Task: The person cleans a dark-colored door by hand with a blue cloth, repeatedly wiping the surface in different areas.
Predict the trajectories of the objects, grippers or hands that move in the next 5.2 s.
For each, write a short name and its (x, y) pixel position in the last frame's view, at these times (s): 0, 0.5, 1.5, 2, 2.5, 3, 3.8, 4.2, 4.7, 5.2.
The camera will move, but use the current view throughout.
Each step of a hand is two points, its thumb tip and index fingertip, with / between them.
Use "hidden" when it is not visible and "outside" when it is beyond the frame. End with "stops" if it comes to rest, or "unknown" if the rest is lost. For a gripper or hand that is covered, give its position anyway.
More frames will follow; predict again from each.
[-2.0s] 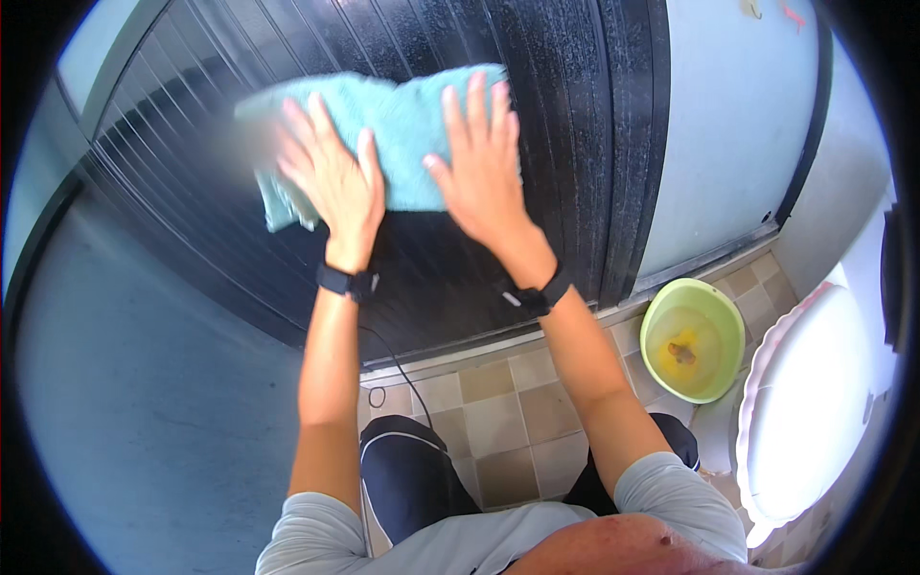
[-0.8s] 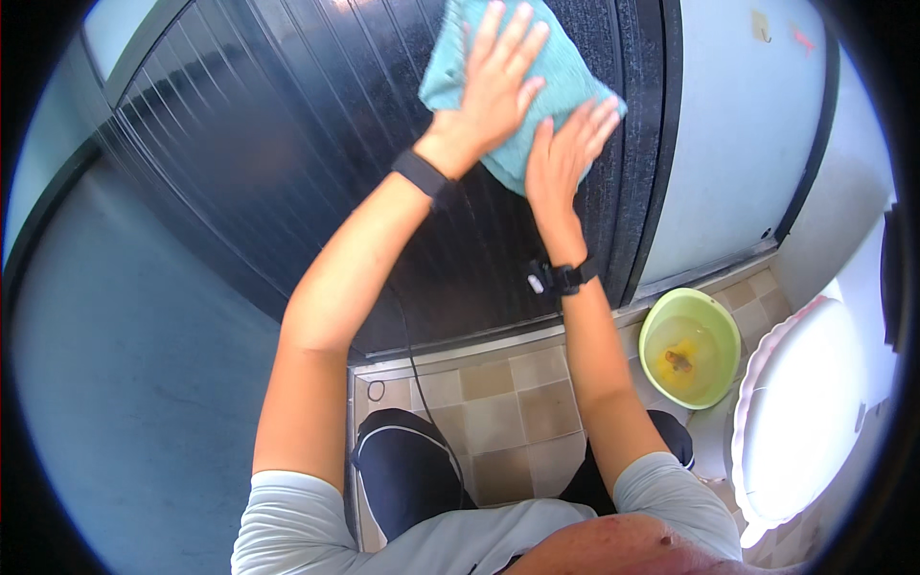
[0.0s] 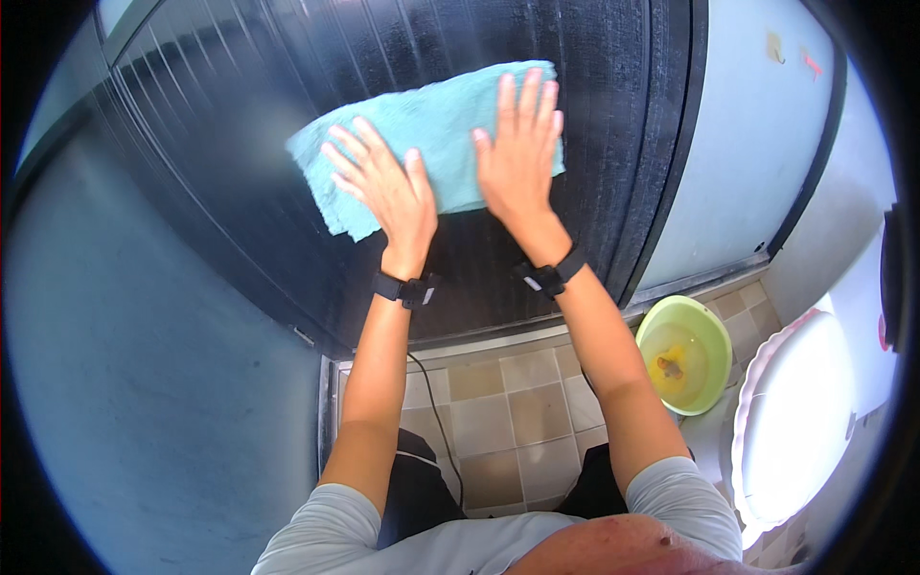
light blue cloth: (431, 144) (415, 131) (392, 155) (471, 160) (446, 169) (427, 175) (459, 173) (423, 192) (492, 168) (480, 169)
left hand: (416, 147)/(364, 115) (394, 137)/(336, 113) (369, 136)/(300, 128) (491, 149)/(438, 108) (444, 171)/(382, 135) (422, 161)/(359, 135) (456, 176)/(432, 134) (426, 183)/(396, 145) (507, 167)/(497, 126) (490, 178)/(466, 132)
right hand: (475, 130)/(507, 74) (452, 102)/(484, 44) (419, 128)/(453, 68) (516, 138)/(562, 93) (467, 143)/(499, 89) (459, 155)/(495, 101) (486, 150)/(510, 101) (439, 180)/(433, 135) (533, 147)/(555, 102) (511, 137)/(525, 90)

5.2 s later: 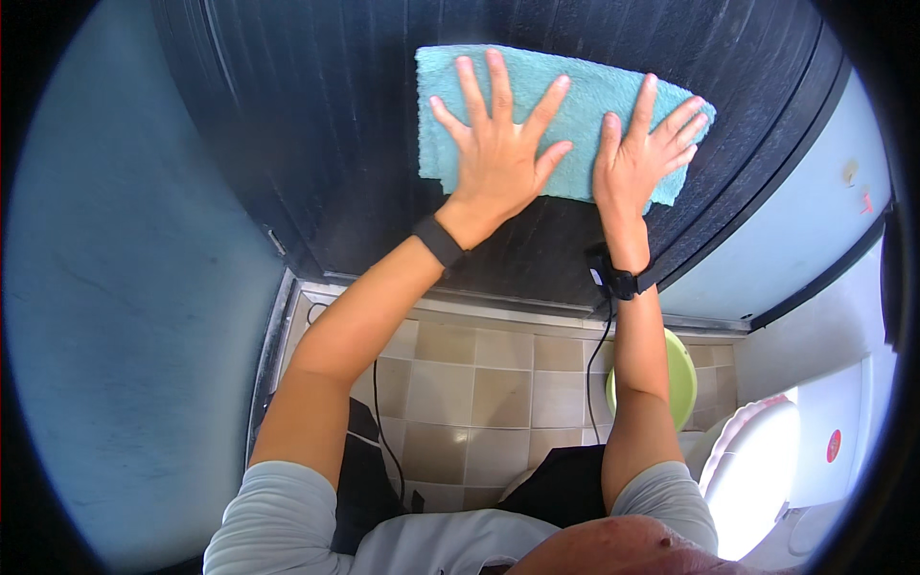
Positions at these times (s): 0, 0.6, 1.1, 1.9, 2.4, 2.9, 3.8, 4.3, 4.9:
light blue cloth: (561, 126) (472, 118) (555, 124) (519, 138) (478, 145) (568, 147) (469, 155) (522, 158) (565, 170)
left hand: (564, 141)/(567, 82) (481, 107)/(461, 52) (571, 114)/(590, 73) (511, 150)/(513, 92) (491, 145)/(468, 89) (585, 165)/(591, 110) (467, 171)/(456, 115) (531, 176)/(531, 122) (569, 195)/(577, 141)
right hand: (605, 110)/(644, 74) (495, 118)/(502, 70) (595, 128)/(626, 89) (539, 130)/(561, 85) (497, 136)/(498, 90) (601, 145)/(630, 105) (478, 143)/(483, 97) (537, 154)/(552, 107) (586, 163)/(617, 124)

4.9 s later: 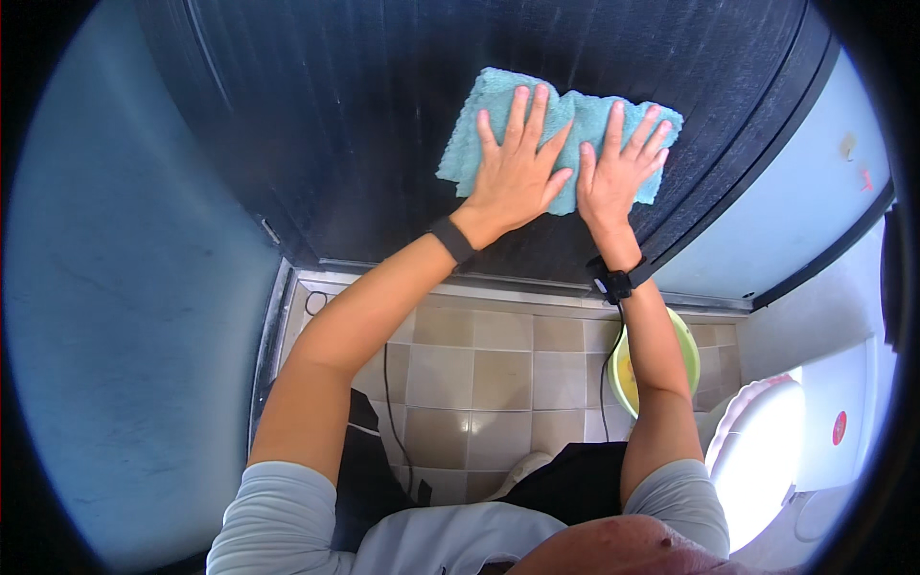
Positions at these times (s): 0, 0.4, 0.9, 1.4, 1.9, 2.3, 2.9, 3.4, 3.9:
light blue cloth: (561, 147) (467, 153) (491, 147) (583, 160) (520, 173) (475, 162) (508, 168) (564, 172) (507, 179)
left hand: (565, 173)/(572, 117) (470, 174)/(463, 122) (498, 166)/(487, 114) (598, 181)/(606, 136) (526, 197)/(534, 155) (476, 186)/(482, 139) (521, 186)/(518, 143) (573, 193)/(583, 156) (511, 203)/(517, 166)
right hand: (581, 139)/(612, 99) (476, 154)/(485, 106) (506, 142)/(511, 95) (608, 158)/(635, 119) (539, 173)/(558, 129) (489, 162)/(500, 116) (525, 165)/(532, 122) (587, 170)/(617, 134) (521, 184)/(542, 140)

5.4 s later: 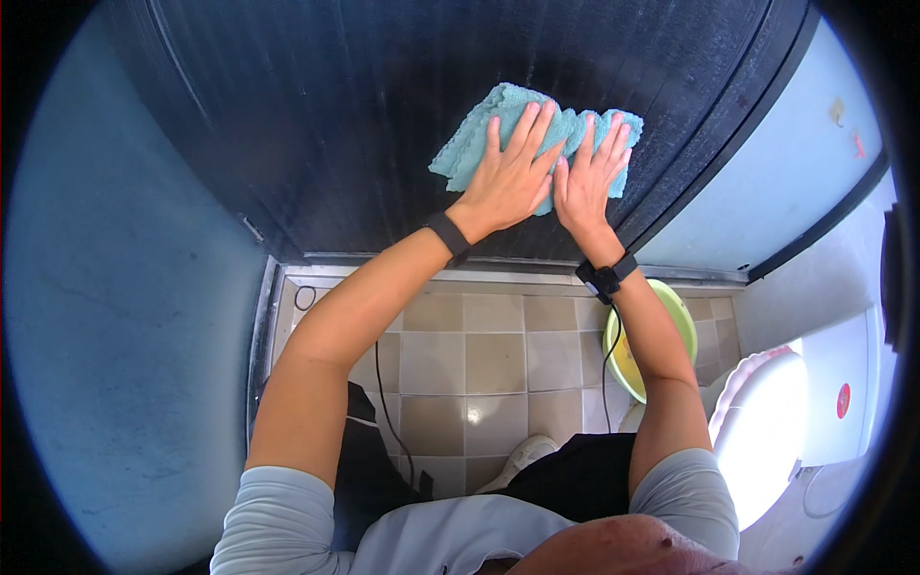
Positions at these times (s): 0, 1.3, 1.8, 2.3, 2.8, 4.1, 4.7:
light blue cloth: (539, 151) (533, 135) (541, 137) (522, 149) (538, 122) (520, 99) (525, 143)
left hand: (549, 175)/(561, 136) (545, 152)/(545, 99) (558, 161)/(572, 116) (527, 175)/(542, 136) (555, 143)/(561, 88) (500, 113)/(506, 57) (512, 158)/(523, 109)
right hand: (558, 155)/(587, 114) (550, 128)/(575, 79) (563, 140)/(600, 100) (537, 158)/(568, 112) (557, 117)/(589, 69) (552, 89)/(585, 43) (556, 145)/(581, 104)

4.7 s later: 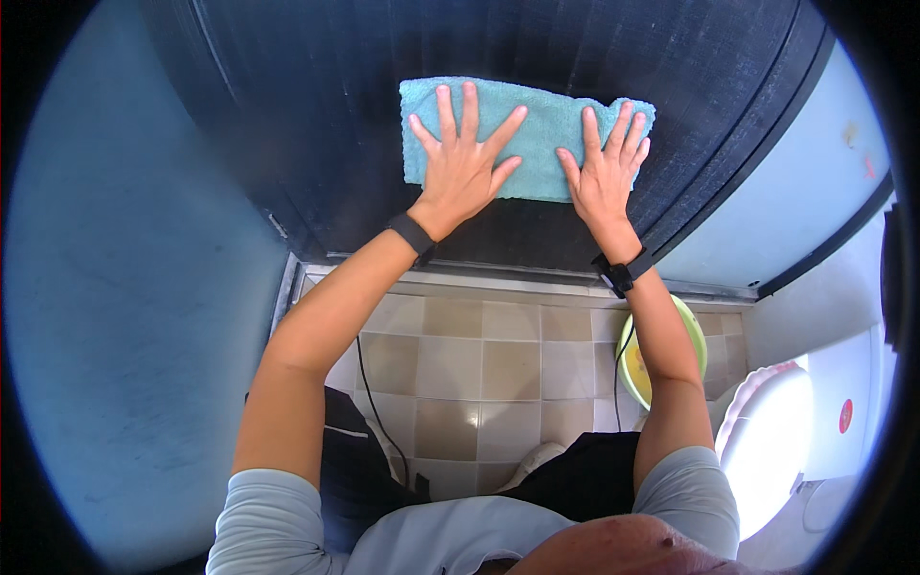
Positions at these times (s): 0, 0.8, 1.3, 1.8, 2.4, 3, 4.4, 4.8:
light blue cloth: (525, 142) (511, 86) (492, 128) (571, 116) (574, 95) (485, 74) (582, 91) (538, 144)
left hand: (513, 157)/(521, 109) (491, 93)/(486, 38) (482, 133)/(483, 85) unknown
right hand: (556, 145)/(577, 104) (545, 82)/(581, 35) (517, 132)/(535, 84) (608, 122)/(650, 89) (614, 99)/(666, 70) (517, 62)/(547, 12) (623, 91)/(661, 56) (563, 161)/(592, 121)

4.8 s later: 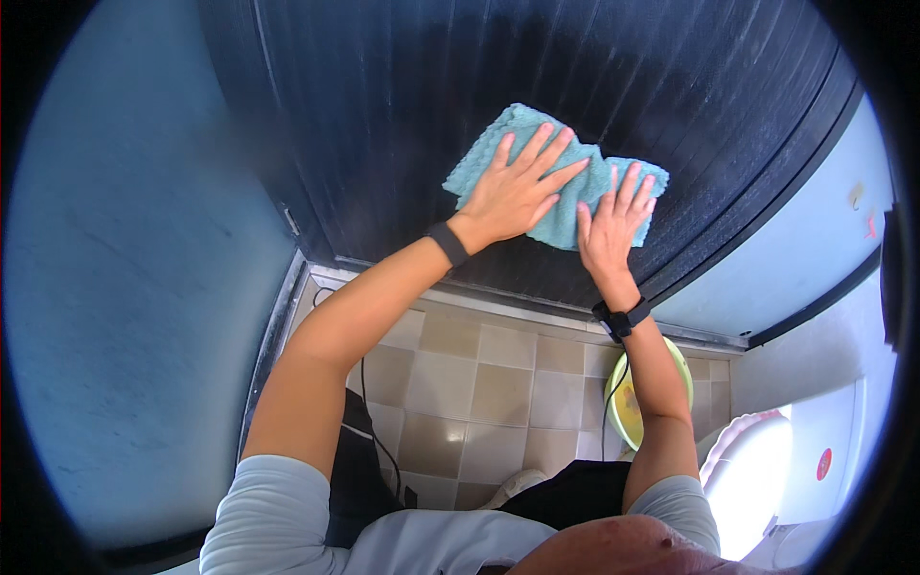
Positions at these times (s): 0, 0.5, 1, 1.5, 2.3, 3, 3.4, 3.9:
light blue cloth: (558, 180) (534, 111) (595, 122) (560, 189) (541, 105) (615, 149) (618, 167) (613, 121)
left hand: (556, 194)/(586, 158) (526, 113)/(535, 56) (600, 127)/(616, 76) (562, 203)/(596, 177) (537, 101)/(544, 42) (606, 156)/(625, 110) (610, 179)/(633, 135) (610, 131)/(628, 79)
right hand: (579, 198)/(613, 163) (561, 111)/(586, 67) (637, 134)/(675, 102) (577, 214)/(612, 182) (573, 105)/(606, 62) (653, 153)/(697, 126) (654, 171)/(700, 147) (659, 124)/(708, 98)

